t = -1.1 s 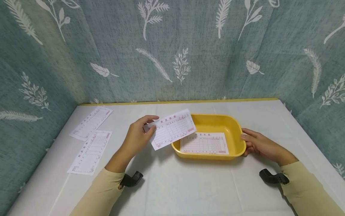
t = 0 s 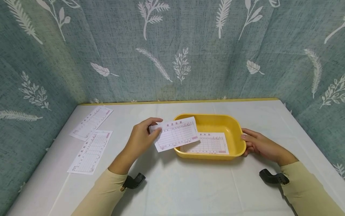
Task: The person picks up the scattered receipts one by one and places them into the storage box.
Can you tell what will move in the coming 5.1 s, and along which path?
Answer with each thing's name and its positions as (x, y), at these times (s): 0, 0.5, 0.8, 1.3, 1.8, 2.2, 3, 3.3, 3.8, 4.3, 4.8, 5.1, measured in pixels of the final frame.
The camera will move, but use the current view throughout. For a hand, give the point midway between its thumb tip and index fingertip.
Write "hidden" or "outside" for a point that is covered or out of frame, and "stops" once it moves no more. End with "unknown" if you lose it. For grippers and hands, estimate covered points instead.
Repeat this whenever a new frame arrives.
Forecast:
white receipt with red print: (176, 134) (176, 134) (177, 135) (179, 137) (179, 137) (177, 135) (173, 135) (175, 137) (180, 139) (186, 140) (193, 140) (196, 141)
left hand: (157, 125) (158, 127) (158, 127) (161, 129) (160, 129) (158, 127) (155, 124) (157, 126) (163, 127) (171, 129) (176, 129) (180, 129)

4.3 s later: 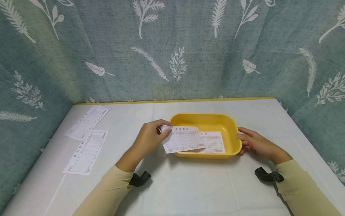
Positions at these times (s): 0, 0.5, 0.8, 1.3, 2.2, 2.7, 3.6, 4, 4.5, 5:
white receipt with red print: (183, 139) (189, 139) (192, 140) (193, 140) (193, 141) (194, 140) (197, 141) stops
left hand: (167, 128) (173, 128) (177, 129) (176, 129) (175, 130) (174, 130) (175, 130) (175, 131) stops

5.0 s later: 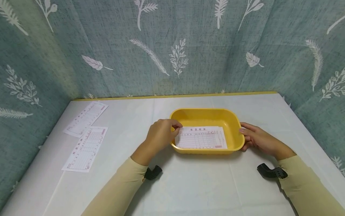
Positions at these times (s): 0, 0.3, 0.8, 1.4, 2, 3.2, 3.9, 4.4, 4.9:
left hand: (176, 130) (177, 130) (177, 128) (175, 124) (167, 117) (120, 115) (92, 131) (85, 139) (82, 145)

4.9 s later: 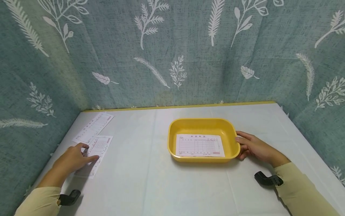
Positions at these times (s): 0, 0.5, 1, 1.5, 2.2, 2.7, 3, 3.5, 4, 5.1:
white receipt with red print: (93, 155) (93, 155) (94, 156) (94, 155) (94, 154) (95, 154) (95, 155) (99, 149) (105, 147) (138, 139)
left hand: (89, 151) (87, 152) (88, 153) (88, 153) (89, 153) (87, 148) (86, 145) (89, 142) (93, 138) (125, 129)

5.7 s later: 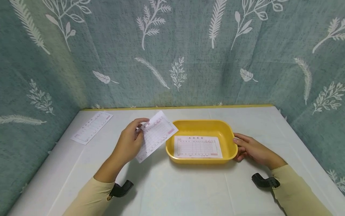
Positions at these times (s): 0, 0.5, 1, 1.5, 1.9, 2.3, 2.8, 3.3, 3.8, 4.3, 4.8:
white receipt with red print: (155, 136) (165, 136) (173, 140) (180, 140) (183, 139) (188, 139) (191, 139) (191, 140) stops
left hand: (141, 126) (152, 125) (161, 127) (168, 129) (172, 127) (177, 128) (182, 129) (183, 129) (185, 131) stops

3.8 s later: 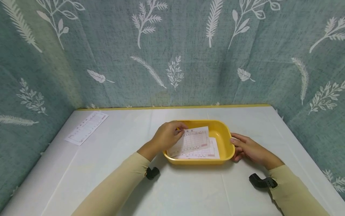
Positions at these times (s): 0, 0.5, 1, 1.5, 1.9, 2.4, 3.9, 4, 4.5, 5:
left hand: (182, 131) (181, 131) (181, 132) (181, 135) (181, 135) stops

